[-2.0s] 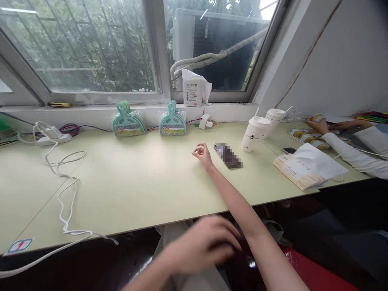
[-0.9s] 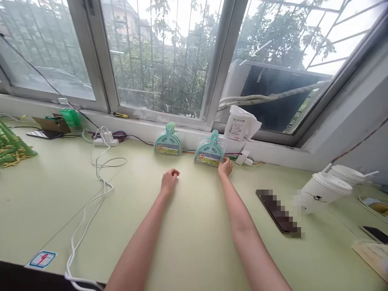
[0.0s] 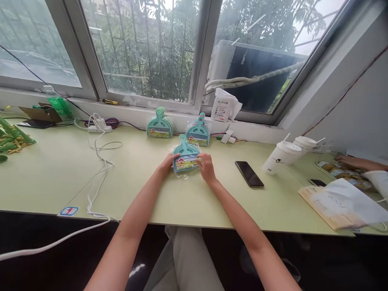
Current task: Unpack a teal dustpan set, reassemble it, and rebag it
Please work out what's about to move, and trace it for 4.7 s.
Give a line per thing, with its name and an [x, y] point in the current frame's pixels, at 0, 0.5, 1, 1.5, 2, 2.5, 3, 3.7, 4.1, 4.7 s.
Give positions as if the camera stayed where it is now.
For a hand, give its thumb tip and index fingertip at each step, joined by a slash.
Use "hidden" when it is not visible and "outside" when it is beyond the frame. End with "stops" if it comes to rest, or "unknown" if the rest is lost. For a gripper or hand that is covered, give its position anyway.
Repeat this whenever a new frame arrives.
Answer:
teal dustpan: [186, 157] [181, 155] [168, 148] [173, 151] [173, 151] [173, 152] [173, 150] [186, 155] [197, 152] [174, 152]
small teal brush with blue bristles: [186, 156] [181, 153] [168, 147] [173, 150] [173, 150] [172, 151] [173, 149] [187, 154] [197, 151] [175, 152]
colorful paper label card: [187, 164] [186, 163] [175, 153] [179, 156] [180, 154] [178, 156] [180, 156] [202, 165] [213, 162] [218, 162]
clear plastic bag: [186, 159] [183, 158] [170, 151] [175, 153] [175, 152] [174, 153] [174, 152] [186, 156] [152, 157] [155, 156]
left hand: [182, 154]/[182, 154] [174, 154]/[174, 151] [163, 149]/[162, 147] [168, 150]/[166, 148] [168, 150]/[165, 148] [167, 150]/[166, 148] [169, 151]/[168, 149] [174, 153]/[176, 155] [146, 152]/[137, 149] [170, 151]/[170, 150]
right hand: [196, 160]/[196, 160] [204, 159]/[198, 161] [195, 149]/[196, 143] [197, 142]/[196, 136] [198, 140]/[198, 132] [197, 141]/[195, 136] [183, 154]/[183, 153] [194, 159]/[200, 156] [203, 157]/[208, 155] [203, 152]/[199, 159]

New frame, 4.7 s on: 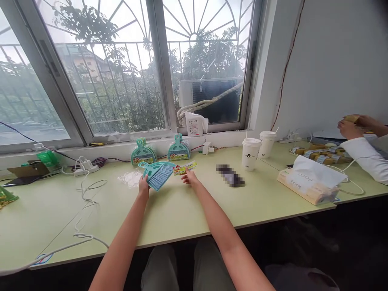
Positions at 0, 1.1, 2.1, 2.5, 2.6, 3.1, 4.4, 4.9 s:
teal dustpan: [157, 173] [171, 179] [166, 190] [165, 190] [165, 190] [185, 184] stops
small teal brush with blue bristles: [158, 173] [172, 180] [197, 182] [197, 183] [197, 183] [185, 183] stops
colorful paper label card: [184, 168] [198, 177] stops
left hand: [151, 173]/[151, 172] [165, 173]/[167, 167] [157, 181]/[156, 183] [158, 181]/[157, 183] [156, 181]/[155, 183] [170, 185]/[170, 188] [166, 185]/[173, 184] [166, 187]/[174, 185]
right hand: [182, 166]/[180, 173] [173, 170]/[175, 169] [190, 176]/[191, 173] [191, 179]/[195, 175] [192, 179]/[195, 174] [179, 181]/[180, 180] [176, 183]/[177, 182] [177, 184]/[178, 183]

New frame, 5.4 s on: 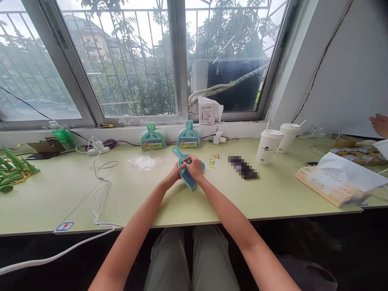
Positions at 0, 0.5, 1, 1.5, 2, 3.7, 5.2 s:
teal dustpan: [189, 171] [173, 162] [171, 160] [172, 162] [170, 161] [179, 158] [185, 154]
small teal brush with blue bristles: [189, 171] [173, 162] [172, 161] [173, 162] [171, 162] [179, 156] [184, 152]
colorful paper label card: [214, 161] [214, 157] [211, 157] [216, 158] [199, 163] hidden [190, 158]
left hand: [184, 162]/[184, 158] [170, 165]/[165, 160] [170, 165]/[164, 158] [170, 165]/[165, 158] [168, 165]/[162, 157] [180, 167]/[173, 154] [162, 164]/[164, 159]
right hand: [184, 161]/[184, 161] [209, 154]/[206, 156] [204, 153]/[202, 157] [209, 162]/[207, 160] [205, 165]/[200, 161] unknown

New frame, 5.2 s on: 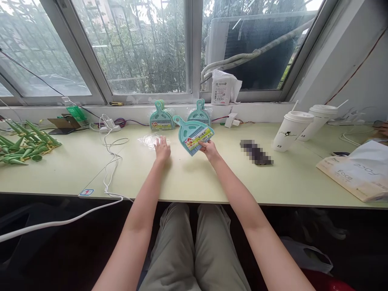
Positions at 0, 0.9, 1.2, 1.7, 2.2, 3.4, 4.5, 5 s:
teal dustpan: [194, 135] [199, 144] [196, 149] [189, 151] [190, 146] [194, 133] stops
small teal brush with blue bristles: [193, 133] [198, 144] [195, 148] [188, 150] [189, 145] [194, 132] stops
colorful paper label card: [199, 139] [206, 142] [202, 147] [196, 150] [196, 147] [198, 139] stops
clear plastic bag: [150, 141] [164, 147] [161, 147] [166, 141] [170, 138] [194, 133] stops
left hand: [170, 144]/[172, 140] [178, 150]/[175, 148] [172, 149]/[171, 149] [167, 143]/[169, 145] [172, 142]/[174, 143] [193, 147]/[199, 145] [192, 146]/[191, 140] [190, 145]/[191, 139]
right hand: [198, 142]/[201, 139] [208, 148]/[207, 144] [205, 150]/[203, 146] [198, 152]/[197, 148] [196, 148]/[197, 144] [196, 140]/[200, 137] [200, 138]/[200, 139] [197, 140]/[198, 139]

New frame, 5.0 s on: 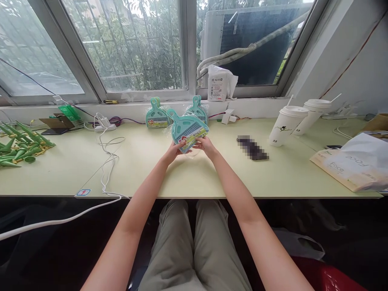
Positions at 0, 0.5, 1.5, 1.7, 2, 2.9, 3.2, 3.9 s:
teal dustpan: [188, 131] [189, 130] [186, 127] [187, 128] [179, 132] [187, 140] [191, 132] [158, 127]
small teal brush with blue bristles: [187, 129] [188, 128] [186, 126] [187, 126] [179, 130] [187, 139] [191, 131] [158, 127]
colorful paper label card: [193, 138] [193, 136] [191, 133] [192, 134] [184, 139] [189, 149] [192, 142] [159, 136]
clear plastic bag: [189, 133] [190, 132] [187, 129] [188, 130] [180, 133] [188, 142] [191, 133] [158, 129]
left hand: [187, 142]/[187, 136] [188, 142]/[188, 135] [185, 140]/[186, 134] [186, 140]/[186, 135] [177, 141]/[178, 138] [182, 145]/[184, 146] [184, 151]/[183, 137] [149, 136]/[149, 137]
right hand: [194, 137]/[194, 135] [194, 134]/[196, 134] [190, 138]/[194, 133] [190, 138]/[194, 133] [205, 135]/[204, 133] [197, 143]/[198, 139] [202, 137]/[205, 134] [171, 136]/[172, 131]

